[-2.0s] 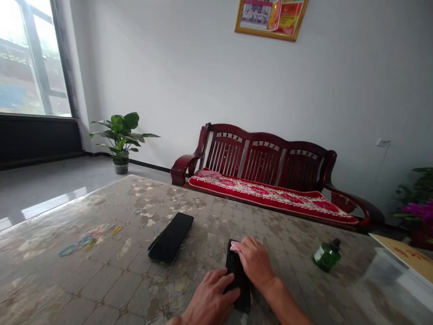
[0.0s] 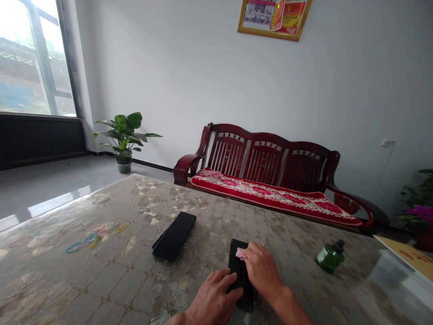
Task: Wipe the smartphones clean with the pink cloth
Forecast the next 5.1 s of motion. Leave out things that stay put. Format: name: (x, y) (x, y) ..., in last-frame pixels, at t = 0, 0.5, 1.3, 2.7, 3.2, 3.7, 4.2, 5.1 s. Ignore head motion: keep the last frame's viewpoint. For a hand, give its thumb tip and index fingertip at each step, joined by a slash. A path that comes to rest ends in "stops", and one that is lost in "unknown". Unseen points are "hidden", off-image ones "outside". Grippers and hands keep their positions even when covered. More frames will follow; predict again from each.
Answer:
black smartphone: (240, 275) (241, 274) (241, 274) (240, 273) (240, 273) (239, 273) (238, 273) (236, 260)
small pink cloth: (241, 254) (247, 257) (242, 249) (234, 244) (241, 253) (254, 247) (257, 245) (241, 259)
left hand: (235, 307)/(242, 297) (235, 305)/(243, 294) (235, 306)/(245, 295) (236, 305)/(244, 296) (231, 303)/(242, 291) (219, 268)/(247, 254) (220, 274)/(242, 253) (224, 276)/(225, 250)
right hand: (247, 254)/(241, 260) (248, 251)/(245, 251) (246, 253)/(238, 251) (240, 244)/(234, 250) (248, 257)/(240, 253) (259, 250)/(253, 244) (262, 249)/(256, 243) (245, 264)/(238, 264)

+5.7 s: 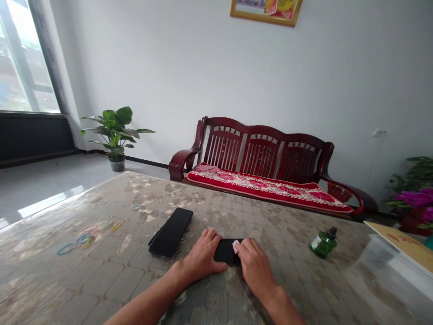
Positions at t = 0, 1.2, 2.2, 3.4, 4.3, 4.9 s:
black smartphone: (233, 252) (238, 255) (239, 254) (236, 254) (234, 253) (243, 266)
small pink cloth: (236, 246) (241, 249) (235, 258) (236, 245) (250, 240) (239, 249)
left hand: (223, 267)/(224, 245) (228, 269)/(228, 248) (227, 267)/(228, 245) (227, 268)/(228, 248) (233, 279)/(229, 252) (240, 303)/(240, 290)
right hand: (241, 249)/(235, 251) (246, 253)/(239, 252) (242, 265)/(232, 260) (241, 247)/(236, 248) (254, 243)/(247, 242) (242, 251)/(236, 252)

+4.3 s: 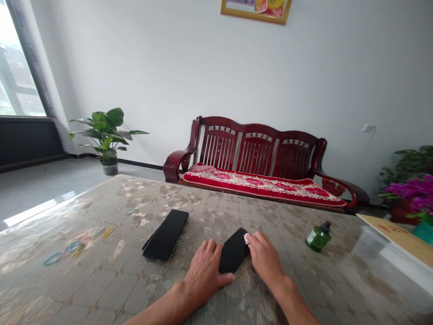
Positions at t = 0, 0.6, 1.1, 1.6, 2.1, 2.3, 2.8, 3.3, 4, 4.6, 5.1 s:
black smartphone: (231, 253) (240, 265) stops
small pink cloth: (247, 238) (236, 248) (240, 235) (241, 236) (242, 240) (242, 234) (233, 231) (234, 234) (242, 244) (237, 248) (234, 239)
left hand: (230, 278)/(226, 251) (238, 302)/(238, 289) (239, 304)/(237, 287) (240, 300)/(236, 286) (239, 301)/(235, 286) (239, 300)/(235, 284) (240, 300)/(236, 285) (239, 297)/(236, 282) stops
right hand: (251, 241)/(244, 241) (239, 250)/(233, 252) (244, 235)/(240, 241) (246, 237)/(240, 241) (246, 242)/(240, 245) (245, 235)/(241, 239) (236, 230)/(233, 237) (238, 235)/(234, 240) (246, 246)/(240, 251) (242, 250)/(237, 255) (238, 240)/(234, 247)

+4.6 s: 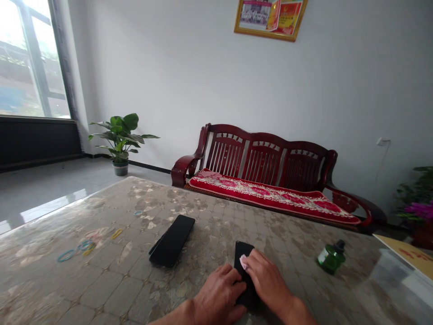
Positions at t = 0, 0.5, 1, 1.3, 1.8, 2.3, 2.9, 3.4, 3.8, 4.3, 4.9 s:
small pink cloth: (244, 261) (240, 251) (244, 247) (244, 261) (248, 266) (246, 259) (242, 256) (241, 246) (238, 247) (236, 255) (247, 259)
left hand: (245, 315)/(241, 299) (244, 315)/(242, 300) (244, 314)/(242, 298) (244, 313)/(242, 298) (244, 312)/(242, 299) (244, 313)/(242, 299) (244, 311)/(242, 299) (244, 311)/(243, 298) (244, 312)/(244, 299) (245, 312)/(245, 297) (244, 300)/(244, 295)
right hand: (249, 263)/(243, 268) (244, 252)/(239, 259) (247, 248)/(243, 254) (249, 264)/(243, 268) (253, 269)/(246, 273) (251, 262)/(245, 266) (247, 258)/(241, 263) (245, 248)/(239, 250) (241, 250)/(237, 254) (241, 256)/(237, 262) (252, 262)/(246, 264)

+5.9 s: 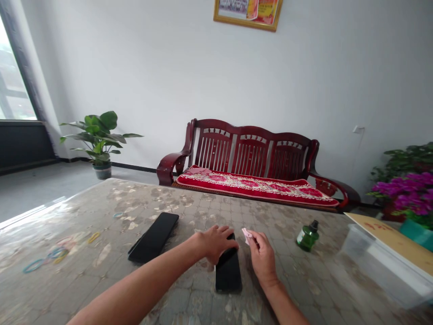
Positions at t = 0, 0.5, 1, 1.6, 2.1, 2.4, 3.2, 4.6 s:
black smartphone: (228, 264) (227, 253) stops
small pink cloth: (248, 236) (240, 240) (241, 246) (238, 240) (236, 241) (223, 248) (240, 249) (221, 257)
left hand: (215, 266)/(240, 252) (219, 268)/(213, 243) (212, 277)/(214, 248) (212, 277)/(213, 250) (213, 276)/(213, 249) (212, 273)/(214, 248) (212, 273)/(214, 248) (212, 268)/(215, 246)
right hand: (250, 236)/(246, 233) (243, 242)/(238, 240) (242, 249)/(238, 250) (240, 241)/(235, 244) (239, 243)/(233, 244) (226, 254)/(220, 253) (242, 251)/(237, 252) (225, 261)/(219, 261)

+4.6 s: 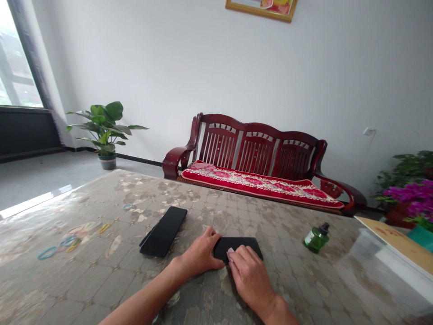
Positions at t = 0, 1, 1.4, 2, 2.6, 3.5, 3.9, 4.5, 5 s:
small pink cloth: (230, 254) (246, 246) (246, 245) (245, 246) (245, 249) (239, 251) (243, 249) (237, 252) (240, 251)
right hand: (234, 258)/(228, 258) (249, 249)/(244, 252) (250, 247)/(244, 248) (250, 248)/(245, 251) (249, 250)/(245, 254) (242, 254)/(238, 258) (246, 251)/(242, 255) (241, 255)/(237, 258) (244, 253)/(240, 257)

